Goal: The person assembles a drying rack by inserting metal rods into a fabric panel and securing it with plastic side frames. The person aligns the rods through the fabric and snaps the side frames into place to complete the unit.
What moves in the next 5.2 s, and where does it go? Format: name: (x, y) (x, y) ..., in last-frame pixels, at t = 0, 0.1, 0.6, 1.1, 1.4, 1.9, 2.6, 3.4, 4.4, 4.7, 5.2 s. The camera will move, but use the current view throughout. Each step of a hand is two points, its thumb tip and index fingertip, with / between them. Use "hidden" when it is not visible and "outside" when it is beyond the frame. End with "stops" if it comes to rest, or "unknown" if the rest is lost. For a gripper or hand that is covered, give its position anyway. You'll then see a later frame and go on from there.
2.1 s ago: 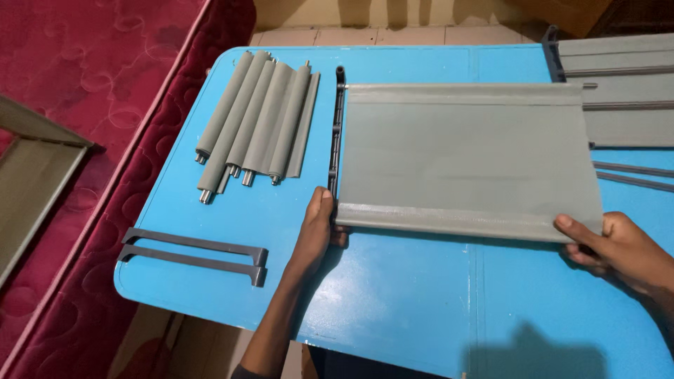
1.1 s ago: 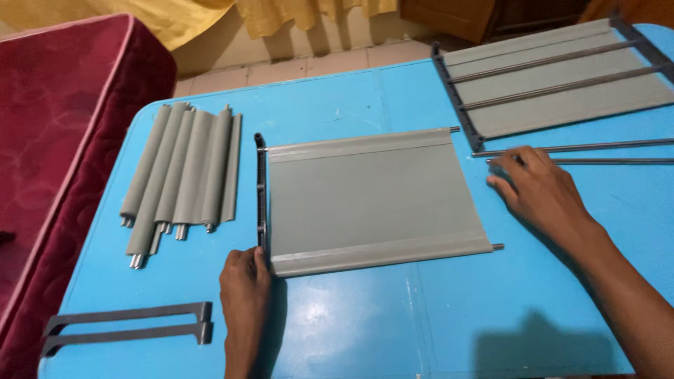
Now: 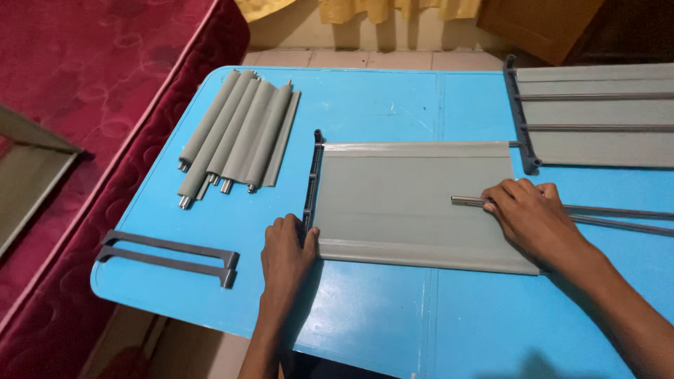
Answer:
grey fabric panel with black side frame: (416, 206) (418, 207) (416, 205) (413, 241) (426, 247) (449, 245) (474, 238) (505, 232) (563, 252) (565, 257) (568, 264)
metal rod: (569, 210) (571, 212) (593, 208) (618, 202) (625, 193) (671, 197) outside (666, 204) outside outside outside
metal rod: (584, 220) (587, 223) (615, 223) (629, 219) (643, 200) outside outside outside outside outside outside
left hand: (315, 230)/(300, 232) (315, 231)/(301, 234) (314, 236)/(305, 238) (301, 245)/(291, 244) (311, 248)/(301, 247) (336, 241)/(323, 239) (358, 238)/(344, 238) (406, 195)/(387, 192) (458, 196)/(440, 194) (458, 204)/(441, 188) (459, 209)/(444, 192)
right hand: (487, 206)/(488, 201) (487, 208)/(489, 204) (495, 204)/(497, 197) (527, 184)/(531, 158) (535, 171)/(531, 146) (562, 161)/(555, 149) (567, 155)/(571, 130) (546, 200)/(542, 187) (594, 200)/(591, 189) (608, 188)/(607, 177) (607, 185)/(600, 177)

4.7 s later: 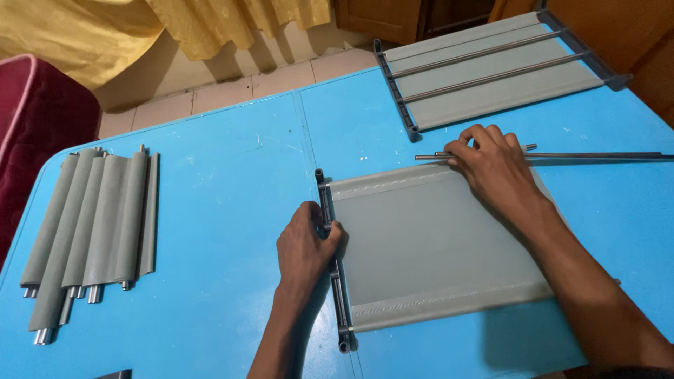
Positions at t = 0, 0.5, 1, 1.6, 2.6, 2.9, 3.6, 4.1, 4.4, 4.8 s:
grey fabric panel with black side frame: (439, 239) (443, 245) (447, 246) (458, 243) (469, 245) (469, 245) (470, 246) (468, 245) stops
metal rod: (539, 156) (530, 150) (524, 154) (473, 208) (478, 216) (478, 217) (473, 212) (473, 211) (474, 207) (475, 215)
metal rod: (560, 156) (548, 151) (532, 155) (521, 163) stops
left hand: (336, 224)/(317, 213) (337, 229)/(321, 216) (337, 224)/(320, 213) (333, 217)/(340, 212) (338, 216)/(351, 214) (338, 217)/(350, 214) (343, 217)/(352, 213) (350, 220)/(350, 214) (339, 217)/(352, 220) (330, 218)/(351, 231)
right hand: (450, 165)/(448, 155) (449, 162)/(442, 156) (446, 169)/(440, 159) (385, 236)/(365, 220) (386, 231)/(374, 218) (388, 231)/(373, 219) (395, 227)/(372, 221) (390, 239)/(392, 223) (396, 232)/(397, 224) (392, 232)/(395, 229)

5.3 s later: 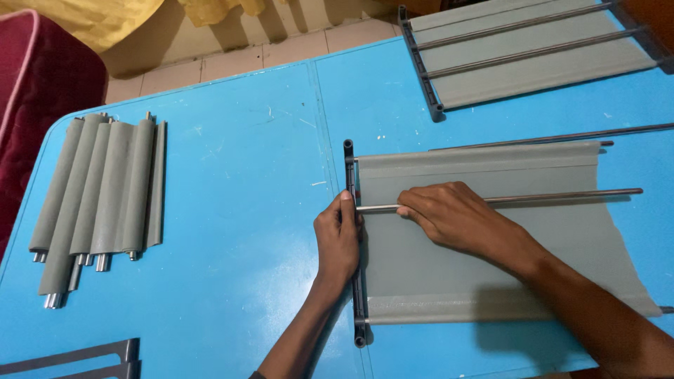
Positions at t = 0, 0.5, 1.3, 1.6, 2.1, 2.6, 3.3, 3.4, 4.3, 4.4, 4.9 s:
grey fabric panel with black side frame: (484, 232) (480, 227) (467, 221) (464, 225) (462, 228) (459, 232) (459, 236) (458, 237) (458, 239) (454, 240) (468, 228)
metal rod: (499, 200) (487, 196) (482, 189) (480, 193) (471, 198) (465, 202) (463, 205) (462, 205) (463, 209) (461, 208) (472, 194)
metal rod: (556, 138) (556, 138) (556, 138) (556, 138) (556, 138) (555, 139) (549, 137) (539, 136) (468, 218) (476, 214) (502, 197)
left hand: (347, 194)/(367, 209) (346, 192)/(360, 194) (330, 189)/(350, 201) (332, 190)/(352, 203) (331, 186)/(342, 210) (333, 190)/(334, 196) (338, 196)/(331, 198) (338, 197)/(329, 197) (338, 203)/(326, 198) (337, 203)/(327, 199) (356, 248)/(332, 243)
right hand: (401, 212)/(412, 217) (406, 214)/(417, 205) (415, 204)/(420, 205) (411, 206)/(419, 209) (415, 216)/(416, 199) (486, 147)/(478, 141) (488, 140)/(488, 138) (485, 141)/(482, 137) (417, 236)/(398, 223) (426, 235)/(397, 219) (438, 222)/(411, 205)

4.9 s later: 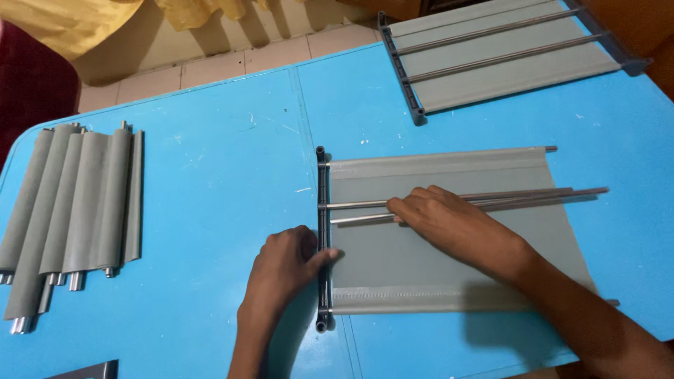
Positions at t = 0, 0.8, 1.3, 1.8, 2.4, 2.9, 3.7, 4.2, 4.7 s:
grey fabric panel with black side frame: (448, 232) (447, 222) (439, 219) stops
metal rod: (471, 206) (471, 219) (470, 223) (461, 225) (452, 234) (460, 224) (444, 250) (450, 247) (458, 238)
left hand: (337, 256)/(314, 252) (322, 220)/(316, 212) (312, 213)/(319, 212) (312, 212)/(317, 211) (311, 210)/(318, 209) (317, 212)/(320, 208) (315, 211)/(323, 222) (316, 211)/(323, 209) (317, 210)/(321, 205)
right hand: (418, 226)/(391, 210) (418, 222)/(384, 215) (389, 233)/(379, 229) (388, 232)/(376, 225) (381, 245)/(377, 232) (385, 236)/(376, 227) (366, 239)/(373, 239) (367, 240)/(377, 238) (371, 241)/(378, 228)

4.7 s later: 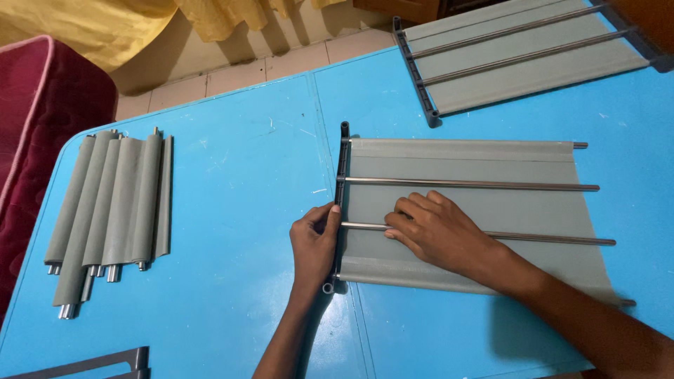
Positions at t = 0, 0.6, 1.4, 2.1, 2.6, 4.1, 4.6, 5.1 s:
grey fabric panel with black side frame: (463, 216) (459, 215) (455, 218) (435, 212) (393, 210) (440, 221) (434, 220) (432, 223)
metal rod: (471, 184) (467, 185) (461, 186) (443, 179) (398, 179) (445, 189) (439, 190) (435, 191)
metal rod: (478, 234) (471, 234) (469, 234) (451, 230) (407, 224) (459, 237) (452, 237) (448, 238)
left hand: (337, 208)/(341, 203) (333, 205)/(336, 202) (337, 206)/(335, 205) (323, 204)/(318, 200) (287, 209)/(282, 206) (329, 222)/(317, 228) (321, 221)/(310, 228) (319, 219)/(310, 226)
right hand: (389, 239)/(396, 226) (410, 243)/(418, 227) (405, 238)/(414, 231) (400, 238)/(402, 226) (403, 238)/(407, 223) (397, 248)/(398, 234) (396, 246)/(397, 236) (388, 243)/(394, 236)

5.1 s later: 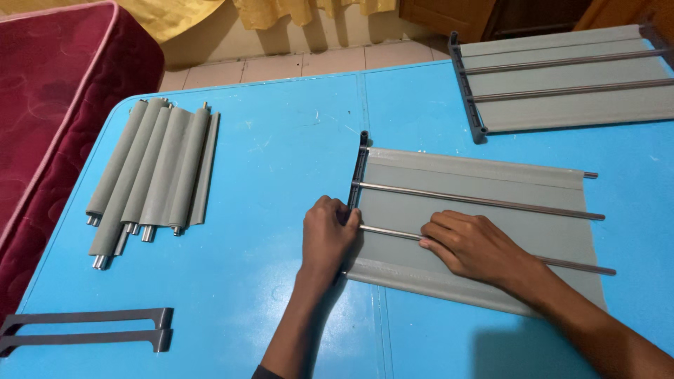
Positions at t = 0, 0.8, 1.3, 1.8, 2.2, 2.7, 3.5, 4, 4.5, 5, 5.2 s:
grey fabric panel with black side frame: (472, 232) (434, 221) (428, 219) (443, 223) (444, 226) (442, 226) (449, 226) (447, 222) (448, 221) (450, 223) (450, 228)
metal rod: (480, 200) (442, 189) (436, 188) (452, 193) (454, 195) (453, 198) (457, 196) (453, 191) (454, 192) (456, 194) (457, 199)
metal rod: (487, 249) (446, 235) (440, 233) (455, 238) (462, 240) (459, 246) (463, 246) (466, 240) (466, 240) (467, 243) (465, 248)
left hand: (357, 211)/(346, 216) (324, 202)/(313, 205) (320, 201)/(308, 207) (330, 197)/(320, 209) (330, 188)/(333, 200) (326, 187)/(331, 201) (329, 188)/(334, 190) (328, 189)/(348, 197) (327, 190)/(347, 208) (328, 191)/(345, 211) (331, 191)/(350, 206)
right hand: (423, 245)/(429, 239) (439, 242)/(451, 234) (433, 238)/(446, 233) (427, 246)/(428, 232) (427, 247)/(424, 234) (421, 256)/(423, 241) (420, 253)/(426, 242) (418, 246)/(424, 240) (417, 243)/(422, 243) (419, 243)/(422, 248) (413, 248)/(421, 246)

